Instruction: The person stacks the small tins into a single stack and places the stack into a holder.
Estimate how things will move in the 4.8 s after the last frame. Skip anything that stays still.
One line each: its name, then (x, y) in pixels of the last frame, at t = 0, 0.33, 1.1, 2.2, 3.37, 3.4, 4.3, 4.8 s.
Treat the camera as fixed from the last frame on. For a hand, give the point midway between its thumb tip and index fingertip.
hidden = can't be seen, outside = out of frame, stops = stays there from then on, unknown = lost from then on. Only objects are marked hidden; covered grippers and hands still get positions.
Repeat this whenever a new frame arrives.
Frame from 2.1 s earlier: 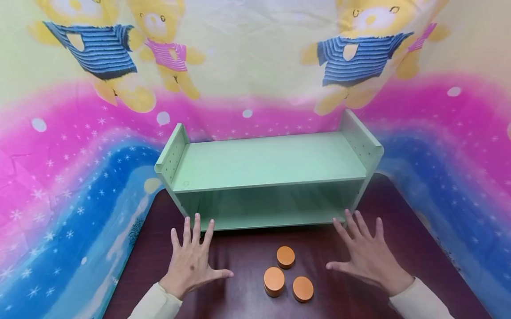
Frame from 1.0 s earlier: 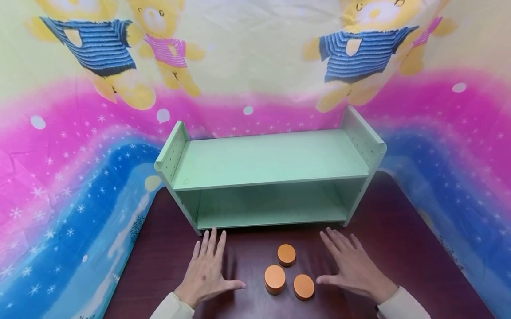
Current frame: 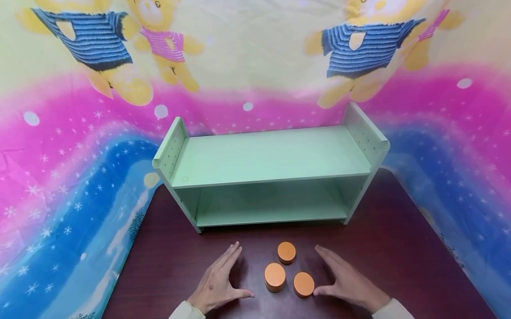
small round orange tin: (303, 284) (303, 284) (303, 284) (303, 284) (303, 283) (303, 283) (301, 278) (300, 274)
left hand: (250, 271) (252, 273) (260, 280) (270, 279) stops
right hand: (317, 269) (315, 275) (310, 282) (307, 285) (305, 283) (305, 283) (305, 277) (304, 273)

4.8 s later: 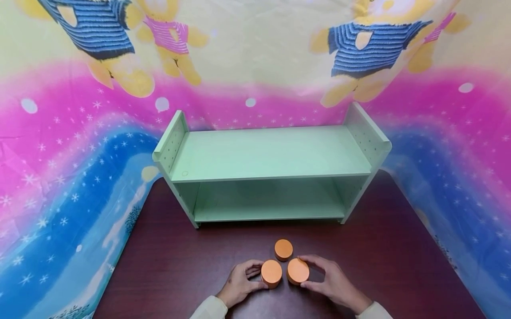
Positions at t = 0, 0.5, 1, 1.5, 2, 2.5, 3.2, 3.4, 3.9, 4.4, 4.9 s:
small round orange tin: (298, 272) (296, 269) (292, 266) (285, 267) (279, 268) (275, 269) stops
right hand: (302, 272) (300, 269) (295, 267) (289, 268) (282, 268) (278, 268) (276, 268) (276, 268) (276, 268) (282, 268) (287, 265)

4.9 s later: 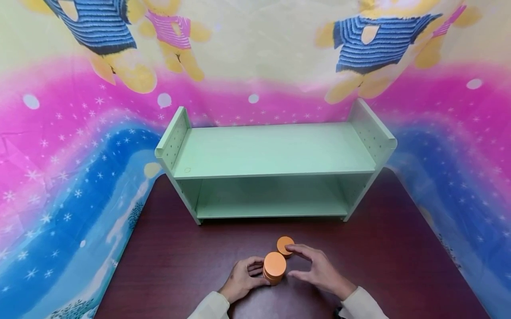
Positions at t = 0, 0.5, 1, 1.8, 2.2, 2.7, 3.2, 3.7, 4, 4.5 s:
right hand: (289, 262) (292, 258) (293, 252) (291, 248) stops

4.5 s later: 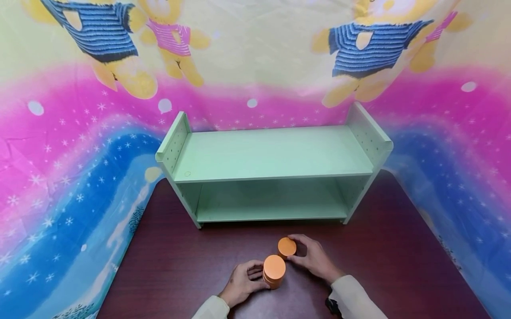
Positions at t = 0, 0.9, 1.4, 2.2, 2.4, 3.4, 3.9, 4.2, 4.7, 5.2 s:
small round orange tin: (287, 248) (289, 246) (290, 246) (291, 246) (291, 246) (286, 250) (281, 256) (279, 259) stops
right hand: (290, 248) (293, 246) (294, 246) (295, 246) (295, 246) (290, 251) (285, 257) (283, 260) (281, 261) (280, 263)

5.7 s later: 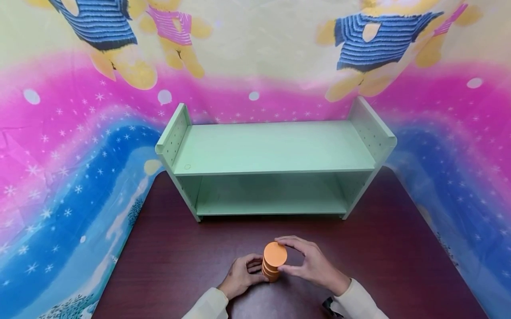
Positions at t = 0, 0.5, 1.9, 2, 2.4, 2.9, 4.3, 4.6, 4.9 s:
small round orange tin: (271, 277) (271, 277) (271, 277) (271, 277) (271, 277) (271, 277) (273, 266) (274, 262) (276, 257)
small round orange tin: (272, 271) (272, 271) (272, 271) (272, 271) (272, 271) (272, 271) (274, 259) (275, 254) (277, 249)
small round orange tin: (275, 256) (275, 257) (275, 257) (275, 257) (275, 257) (275, 257) (276, 240) (277, 235) (281, 230)
left hand: (270, 271) (271, 270) (272, 272) (272, 272) (272, 272) (272, 272) (273, 261) (274, 258) (276, 254)
right hand: (280, 257) (285, 255) (279, 269) (279, 269) (276, 271) (274, 272) (275, 261) (275, 256) (277, 253)

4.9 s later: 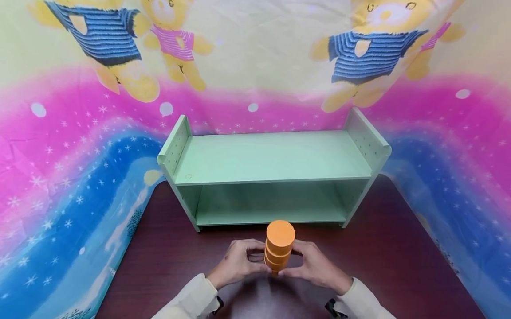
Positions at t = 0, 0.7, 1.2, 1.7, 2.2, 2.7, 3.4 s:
small round orange tin: (276, 265) (274, 247) (273, 228) (274, 212) (274, 188) (273, 177) (273, 165)
small round orange tin: (278, 254) (276, 234) (275, 214) (275, 197) (275, 172) (274, 162) (274, 151)
small round orange tin: (280, 237) (278, 214) (276, 194) (277, 175) (277, 149) (276, 138) (274, 128)
left hand: (276, 261) (274, 244) (272, 228) (272, 211) (272, 190) (271, 178) (271, 168)
right hand: (277, 260) (277, 243) (275, 228) (276, 212) (278, 190) (276, 178) (275, 169)

